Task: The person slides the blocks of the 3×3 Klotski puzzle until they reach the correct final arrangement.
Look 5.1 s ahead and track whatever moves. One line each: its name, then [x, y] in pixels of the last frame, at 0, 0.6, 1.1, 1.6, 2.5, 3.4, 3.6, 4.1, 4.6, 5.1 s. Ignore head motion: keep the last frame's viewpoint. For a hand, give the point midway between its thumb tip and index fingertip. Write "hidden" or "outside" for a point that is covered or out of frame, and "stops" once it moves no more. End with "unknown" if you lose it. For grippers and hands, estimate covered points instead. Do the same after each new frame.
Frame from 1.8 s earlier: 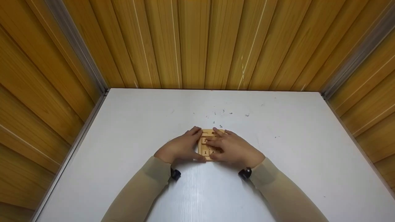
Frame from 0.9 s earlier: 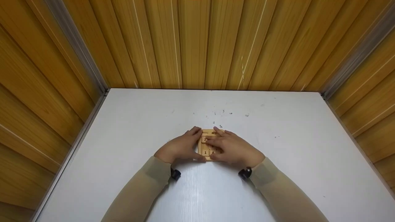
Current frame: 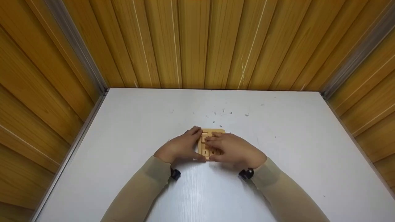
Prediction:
right hand: [210, 153] [211, 162] [213, 165] [213, 163] [213, 161] [213, 158] [213, 157] [213, 157] [218, 158] [220, 163]

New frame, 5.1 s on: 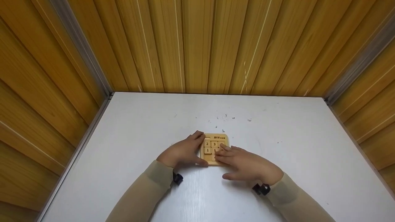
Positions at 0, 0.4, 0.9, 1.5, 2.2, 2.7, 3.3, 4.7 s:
right hand: [222, 168] [224, 168] [223, 169] [222, 171] [218, 171] [218, 172] [226, 162] [231, 165]

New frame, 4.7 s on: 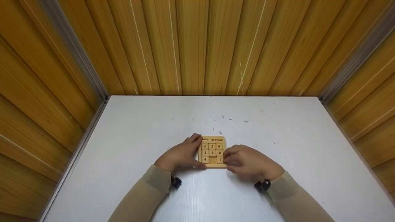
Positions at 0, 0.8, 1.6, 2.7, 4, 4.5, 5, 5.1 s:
right hand: [228, 167] [227, 168] [224, 172] [222, 172] [228, 162] stops

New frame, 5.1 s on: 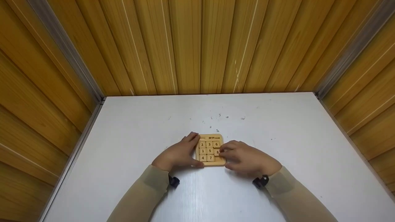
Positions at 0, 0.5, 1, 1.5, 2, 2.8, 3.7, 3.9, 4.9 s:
right hand: [225, 162] [226, 164] [226, 165] [226, 167] [225, 167] [224, 154] stops

